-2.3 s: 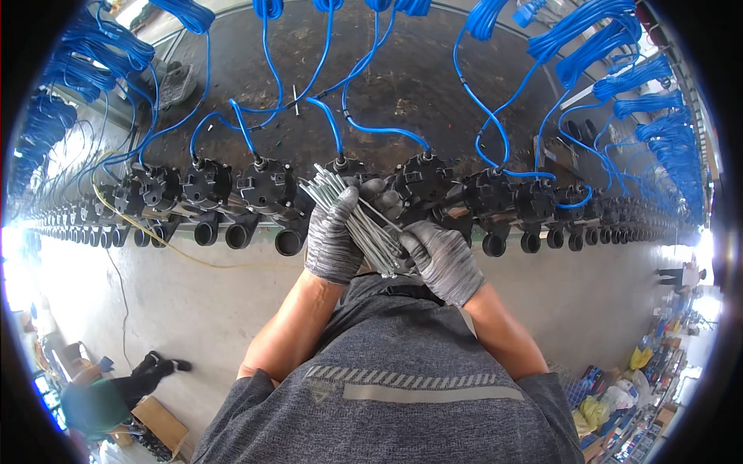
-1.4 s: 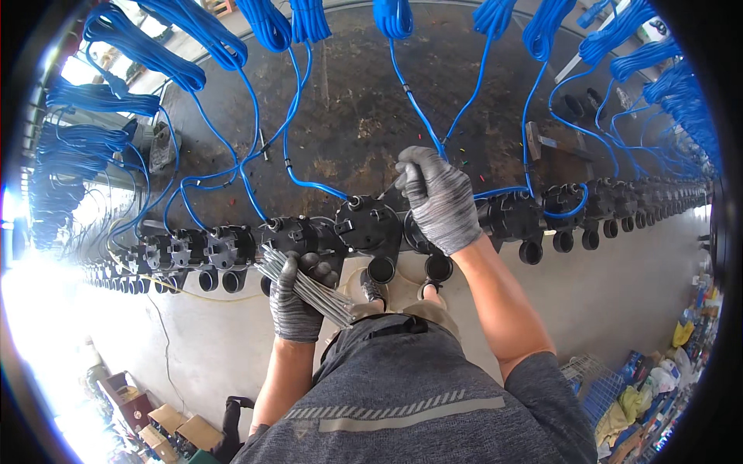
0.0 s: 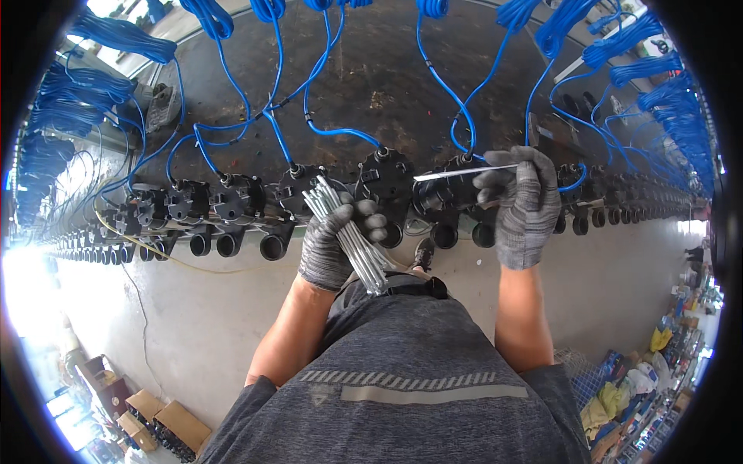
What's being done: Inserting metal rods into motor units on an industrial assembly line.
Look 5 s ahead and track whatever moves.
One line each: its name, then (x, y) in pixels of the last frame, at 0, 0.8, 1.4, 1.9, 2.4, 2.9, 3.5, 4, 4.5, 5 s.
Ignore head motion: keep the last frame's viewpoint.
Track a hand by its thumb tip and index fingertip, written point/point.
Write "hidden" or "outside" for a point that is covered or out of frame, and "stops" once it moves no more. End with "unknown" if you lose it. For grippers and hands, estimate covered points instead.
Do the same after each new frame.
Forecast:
bundle of metal rods: (348, 235) (335, 214) (355, 219) (359, 226) (353, 222) (356, 226) (351, 227) (349, 223) (378, 224) (425, 238)
thin metal rod: hidden hidden (393, 189) (454, 162) hidden hidden hidden hidden hidden hidden
thin metal rod: hidden hidden hidden hidden hidden (411, 187) (460, 206) hidden hidden hidden
left hand: (346, 209)/(350, 199) (321, 180)/(332, 179) (347, 183)/(355, 183) (351, 192)/(360, 191) (334, 185)/(350, 187) (351, 190)/(363, 193) (342, 190)/(363, 188) (337, 185)/(362, 183) (379, 186)/(394, 187) (413, 203)/(415, 200)
right hand: (515, 162)/(501, 152) (403, 221)/(406, 194) (432, 202)/(433, 196) (481, 155)/(478, 144) (431, 193)/(431, 181) (467, 195)/(460, 196) (484, 206)/(479, 193) (452, 206)/(453, 186) (463, 215)/(461, 212) (515, 156)/(517, 149)

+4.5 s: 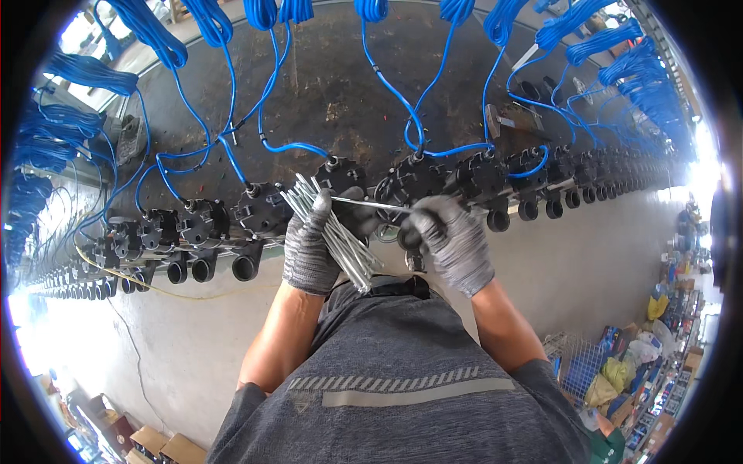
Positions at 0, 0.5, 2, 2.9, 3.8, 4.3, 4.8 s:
bundle of metal rods: (332, 233) (382, 241) (394, 208) (391, 230) (383, 230) (382, 230) (372, 233)
thin metal rod: hidden hidden hidden (424, 219) (414, 212) (488, 156) (468, 155)
left hand: (326, 195)/(344, 194) (365, 207)/(369, 205) (373, 177)/(385, 182) (391, 197)/(395, 197) (376, 197)/(373, 191) (378, 198)/(373, 192) (362, 201)/(358, 195)
right hand: (416, 213)/(414, 210) (466, 146)/(467, 139) (443, 232)/(430, 215) (517, 158)/(514, 149) (438, 228)/(436, 216) (510, 154)/(503, 146) (483, 150)/(469, 141)

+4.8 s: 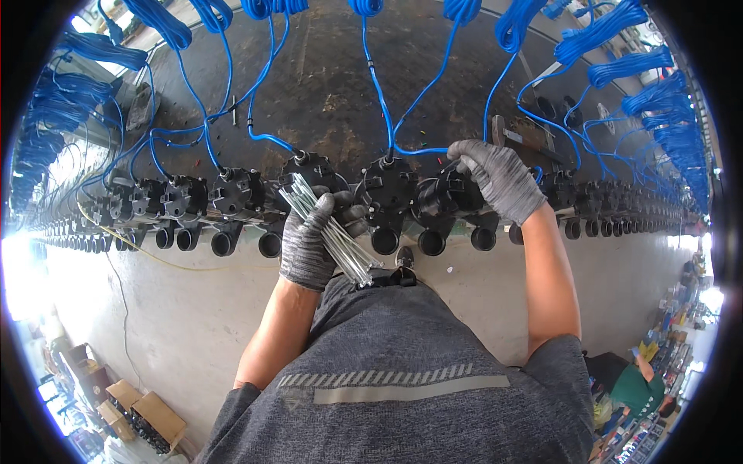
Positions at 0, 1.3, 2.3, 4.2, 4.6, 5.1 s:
bundle of metal rods: (331, 231) (350, 229) (426, 209) (465, 224) (412, 227) (419, 205)
left hand: (324, 198)/(325, 191) (343, 192)/(351, 192) (425, 177)/(430, 169) (457, 192)/(461, 182) (396, 190)/(404, 188) (403, 164)/(417, 170)
right hand: (468, 162)/(454, 151) (493, 212)/(489, 201) (516, 208)/(507, 199) (543, 211)/(543, 203) (529, 200)/(529, 192) (476, 235)/(474, 208)

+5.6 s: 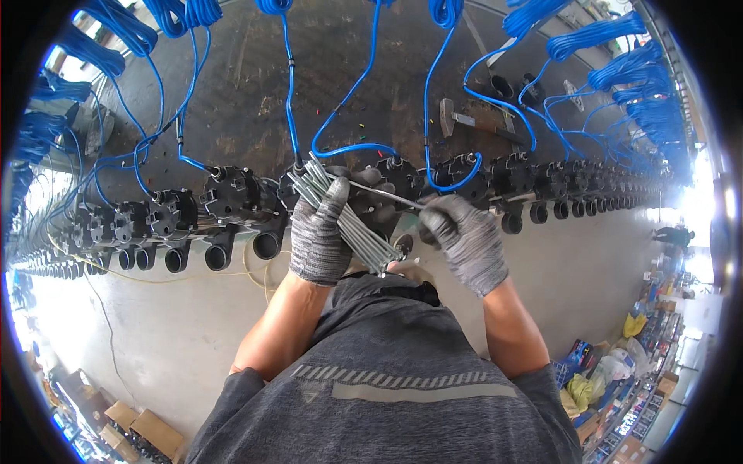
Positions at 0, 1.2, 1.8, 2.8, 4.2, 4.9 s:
bundle of metal rods: (346, 218) (372, 219) (368, 210) (402, 246) (426, 223) (451, 219)
left hand: (342, 180)/(349, 174) (358, 181)/(365, 175) (347, 167)/(370, 168) (403, 208)/(412, 208) (391, 183)/(407, 170) (432, 181)/(448, 178)
right hand: (423, 217)/(422, 209) (446, 158)/(443, 144) (415, 243)/(415, 237) (528, 194)/(524, 185) (465, 237)/(453, 242) (542, 154)/(540, 147)

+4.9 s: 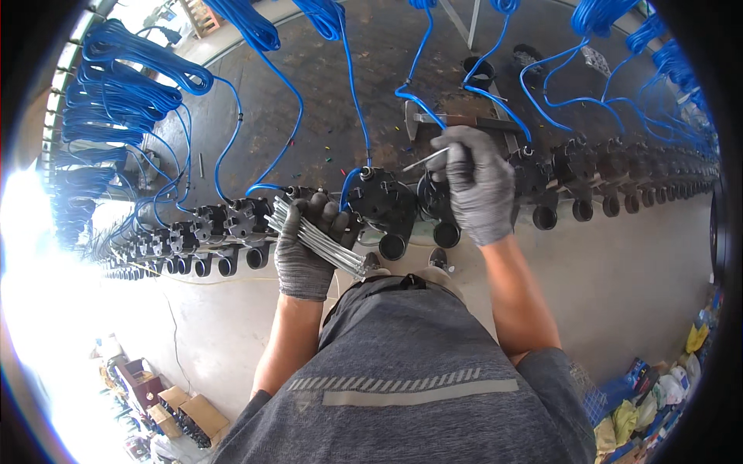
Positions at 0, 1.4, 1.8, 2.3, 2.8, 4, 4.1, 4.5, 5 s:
bundle of metal rods: (318, 240) (364, 244) (357, 240) (328, 244) (316, 243) (314, 231) (312, 230) (308, 222) (335, 240)
thin metal rod: hidden hidden (388, 220) (428, 201) hidden hidden hidden hidden hidden
thin metal rod: hidden hidden hidden (356, 233) (345, 230) (437, 146) (428, 153) hidden hidden
left hand: (292, 208)/(307, 203) (328, 219)/(344, 201) (345, 203)/(354, 192) (320, 213)/(327, 203) (307, 213)/(313, 202) (289, 199)/(302, 191) (288, 198)/(302, 189) (286, 195)/(298, 185) (327, 207)/(344, 200)
right hand: (449, 145)/(445, 135) (408, 260)/(401, 266) (415, 242)/(417, 231) (466, 175)/(455, 166) (395, 216)/(384, 200) (447, 125)/(439, 115) (441, 132)/(435, 119) (366, 242)/(373, 239) (504, 181)/(494, 172)

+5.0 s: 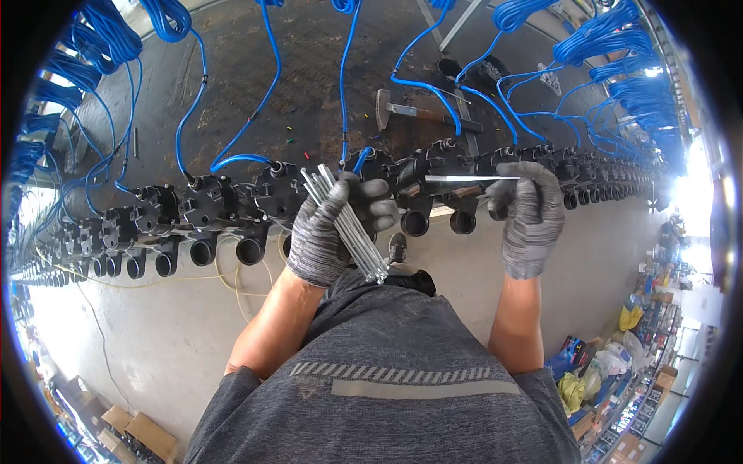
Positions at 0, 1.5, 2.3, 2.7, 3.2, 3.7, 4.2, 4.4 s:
bundle of metal rods: (346, 224) (388, 229) (390, 240) (365, 231) (424, 201) (395, 220) (385, 236) (394, 231)
thin metal rod: hidden (510, 136) (479, 140) hidden hidden hidden hidden hidden
thin metal rod: hidden hidden hidden hidden hidden (521, 182) (477, 182) hidden
left hand: (341, 185)/(357, 180) (369, 195)/(375, 184) (363, 210)/(362, 194) (334, 194)/(348, 176) (397, 161)/(415, 144) (375, 181)/(384, 174) (361, 197)/(371, 189) (366, 194)/(379, 185)
right hand: (520, 175)/(511, 167) (534, 132)/(527, 124) (488, 123)/(485, 113) (446, 148)/(438, 138) (451, 218)/(444, 220) (551, 179)/(545, 171) (493, 183)/(485, 168) (475, 192)/(462, 166)

